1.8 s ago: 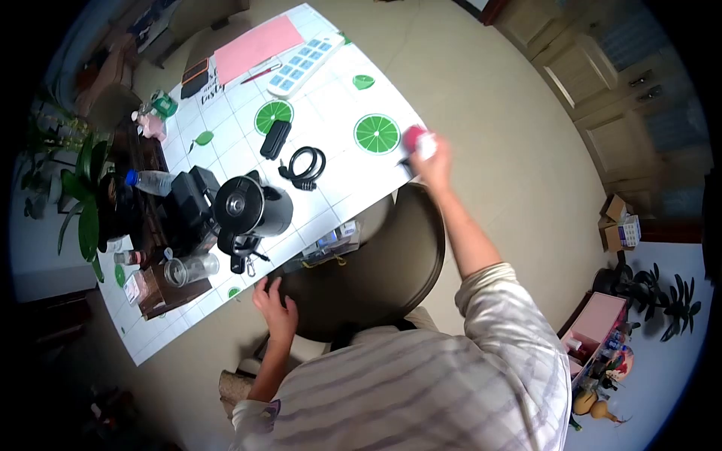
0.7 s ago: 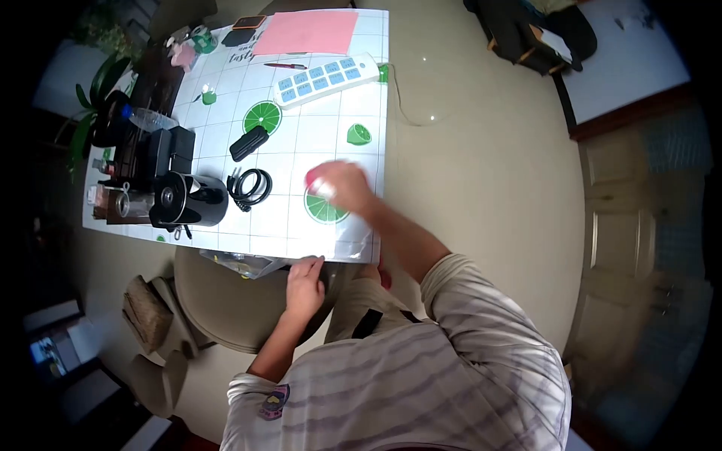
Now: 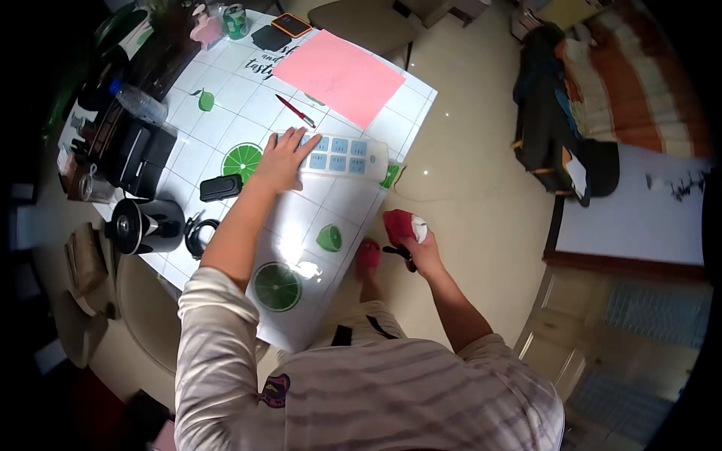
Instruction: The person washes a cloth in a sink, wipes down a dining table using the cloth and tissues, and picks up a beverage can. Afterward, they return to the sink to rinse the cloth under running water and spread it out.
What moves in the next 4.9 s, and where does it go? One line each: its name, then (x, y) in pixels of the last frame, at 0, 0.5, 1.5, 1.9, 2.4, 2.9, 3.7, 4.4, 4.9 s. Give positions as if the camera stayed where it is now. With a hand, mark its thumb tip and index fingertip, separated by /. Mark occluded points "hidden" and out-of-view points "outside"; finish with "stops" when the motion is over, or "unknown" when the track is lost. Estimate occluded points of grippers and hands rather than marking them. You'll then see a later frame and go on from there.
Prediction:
pink cloth with black trim and white tissue: (403, 228) (403, 168) (286, 240) (436, 123) (364, 164) (458, 133) (414, 90) (384, 73) (386, 70)
white power strip with blue sockets: (331, 157) (349, 272) (274, 289) (275, 289) (270, 292) (264, 295) stops
pink paper sheets: (340, 77) (340, 77) (340, 77) (340, 77) (340, 77) (340, 77) (340, 77) (339, 71) (318, 140)
left hand: (298, 186)/(320, 136) (328, 300)/(351, 252) (254, 308)/(253, 268) (256, 312)/(249, 274) (287, 333)/(268, 299) (400, 297)/(384, 274) (359, 151)/(340, 150) (362, 84)/(346, 84) (352, 178)/(330, 174)
right hand: (401, 240)/(402, 223) (410, 181)/(405, 158) (289, 260)/(272, 252) (429, 126)/(433, 118) (376, 168)/(368, 161) (477, 119)/(462, 117) (421, 78)/(412, 79) (385, 61)/(374, 63) (386, 60)/(375, 65)

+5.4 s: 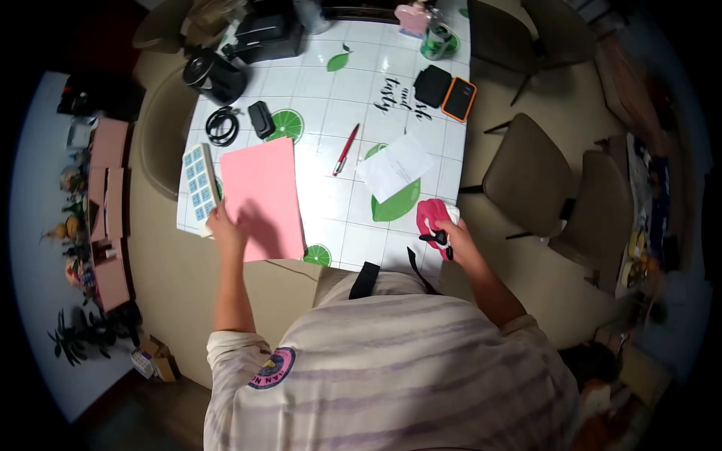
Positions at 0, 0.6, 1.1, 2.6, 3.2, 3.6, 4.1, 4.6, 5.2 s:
pink cloth with black trim and white tissue: (435, 224) (403, 231) (331, 221) (324, 137) (333, 116) stops
white paper sheet: (395, 167) (367, 157) (220, 171) (236, 152) stops
red pen: (346, 149) (346, 149) (346, 149) (266, 147) (266, 146) (264, 145) (263, 145) (257, 148) (257, 151)
flat black case: (432, 86) (432, 86) (432, 86) (432, 86) (432, 76) (451, 95) (449, 92) (246, 21) (264, 24)
black device with orange rim: (458, 99) (458, 99) (458, 99) (458, 99) (458, 99) (463, 94) (454, 93) (245, 28) hidden
left hand: (233, 215)/(222, 198) (348, 182)/(345, 177) (210, 204)/(190, 193) (265, 171)/(265, 155) stops
right hand: (437, 221)/(436, 212) (397, 240)/(400, 219) (332, 235)/(322, 212) (321, 150)/(312, 130) (417, 80)/(439, 67) (455, 87)/(467, 77) (429, 96)/(456, 83) (258, 29)/(241, 14) (313, 112)/(306, 83)

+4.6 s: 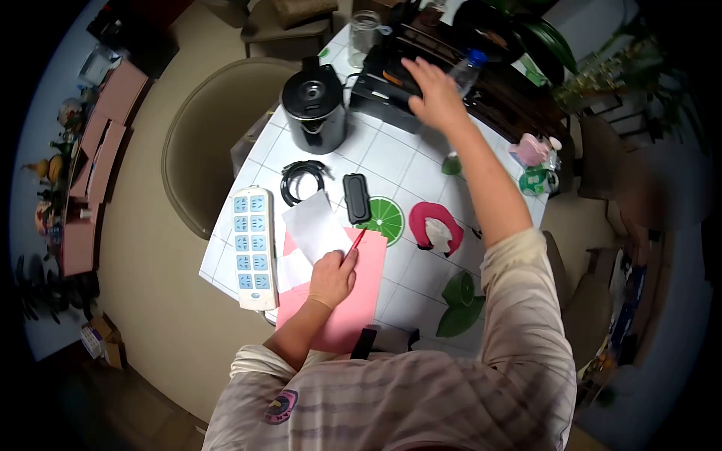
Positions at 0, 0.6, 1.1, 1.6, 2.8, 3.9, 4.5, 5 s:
pink cloth with black trim and white tissue: (435, 229) (430, 225) (473, 133) (508, 214) (472, 170) (536, 149) (538, 165) (515, 170)
green beverage can: (538, 180) (538, 180) (538, 180) (538, 180) (540, 177) (472, 204) (472, 215) (452, 238)
left hand: (351, 271)/(355, 252) (351, 270)/(357, 251) (353, 268)/(359, 251) (351, 269)/(358, 252) (550, 194)/(543, 168) (484, 221)/(471, 190) (486, 231)/(468, 196) (468, 256)/(447, 217)
right hand: (416, 96)/(407, 62) (426, 224)/(435, 191) (463, 131)/(473, 121) (505, 220)/(519, 209) (467, 180)/(476, 161) (544, 147)/(540, 144) (537, 168)/(543, 160) (515, 173)/(525, 163)

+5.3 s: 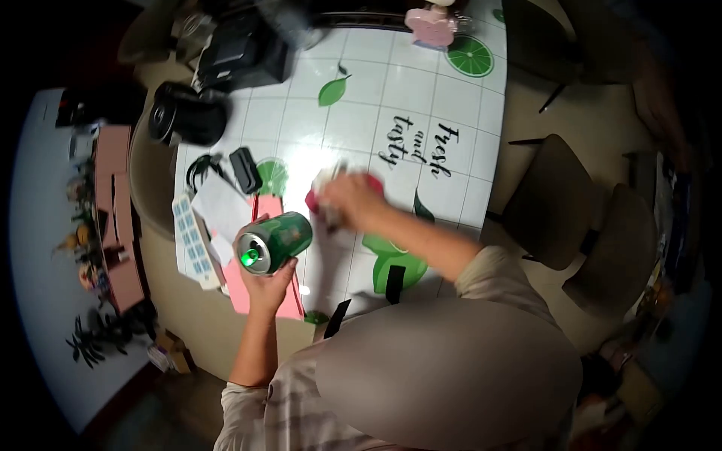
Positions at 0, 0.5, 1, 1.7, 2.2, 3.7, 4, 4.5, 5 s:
pink cloth with black trim and white tissue: (340, 195) (423, 128) (393, 246) (370, 390) (376, 377) (180, 357) (143, 327) (74, 243) (61, 149)
green beverage can: (273, 242) (269, 361) (294, 400) (348, 435) outside (150, 381) (123, 345) (73, 247) (62, 143)
left hand: (294, 258)/(257, 227) (286, 369)/(253, 352) (305, 406)/(285, 397) (360, 435)/(334, 434) outside (156, 384)/(146, 381) (126, 348)/(120, 341) (78, 255)/(73, 244) (63, 148)/(62, 141)
right hand: (337, 219)/(327, 207) (417, 139)/(429, 121) (398, 254)/(402, 241) (373, 395)/(362, 382) (376, 385)/(365, 366) (170, 349)/(174, 345) (137, 324)/(136, 316) (74, 254)/(71, 242) (62, 144)/(61, 141)

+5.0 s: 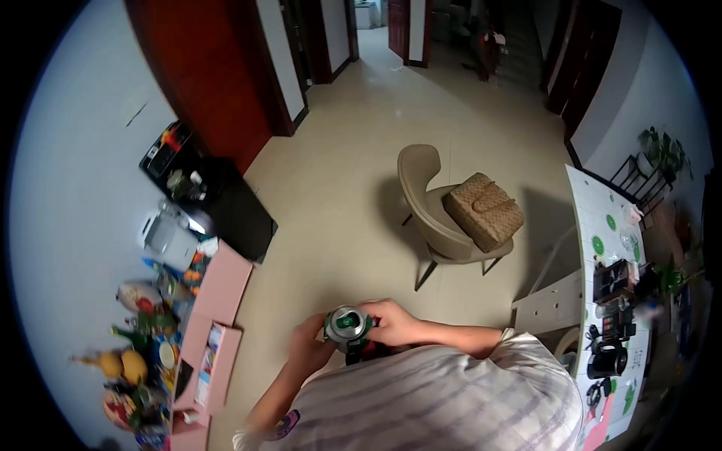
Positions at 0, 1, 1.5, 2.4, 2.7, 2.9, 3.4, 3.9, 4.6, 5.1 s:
pink cloth with black trim and white tissue: (368, 350) (337, 65) (343, 40) hidden hidden hidden hidden hidden hidden (349, 4)
green beverage can: (349, 326) (342, 108) (339, 75) (354, 43) (359, 37) (368, 32) (371, 27) (366, 21) (355, 17) (345, 15)
left hand: (338, 336)/(336, 315) (325, 66)/(328, 63) (333, 42)/(333, 41) (353, 21)/(353, 20) (358, 16)/(358, 16) (365, 13)/(366, 12) (369, 10)/(369, 10) (367, 7)/(367, 7) (354, 4)/(353, 4) (344, 4)/(343, 3)
right hand: (359, 332)/(352, 320) (332, 63)/(331, 65) (341, 39)/(340, 40) (360, 19)/(358, 19) (363, 15)/(362, 15) (369, 12)/(368, 12) (373, 9)/(372, 9) (370, 6)/(369, 6) (356, 4)/(356, 4) (347, 3)/(346, 4)

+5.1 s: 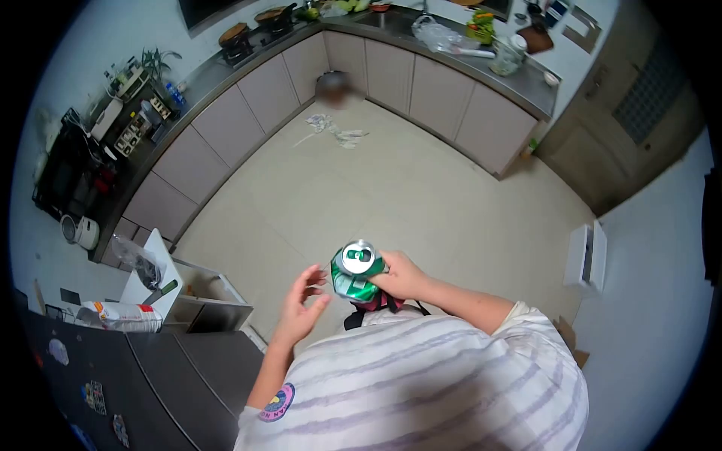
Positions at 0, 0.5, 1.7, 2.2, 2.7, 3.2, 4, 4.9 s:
pink cloth with black trim and white tissue: (379, 301) (356, 106) (330, 44) (326, 22) (379, 5) (398, 11) (392, 17) (398, 29)
green beverage can: (358, 271) (371, 130) (340, 63) (336, 70) (336, 70) hidden hidden hidden
left hand: (327, 294)/(318, 266) (287, 111)/(288, 107) (292, 44)/(293, 45) (323, 27)/(320, 26) (378, 2)/(381, 3) (395, 6)/(399, 9) (398, 18)/(402, 20) (400, 21)/(403, 24)
right hand: (366, 276)/(363, 268) (354, 88)/(352, 94) (327, 36)/(330, 40) (328, 15)/(327, 16) (407, 4)/(409, 5) (417, 13)/(420, 14) (390, 14)/(393, 14) (405, 30)/(403, 34)

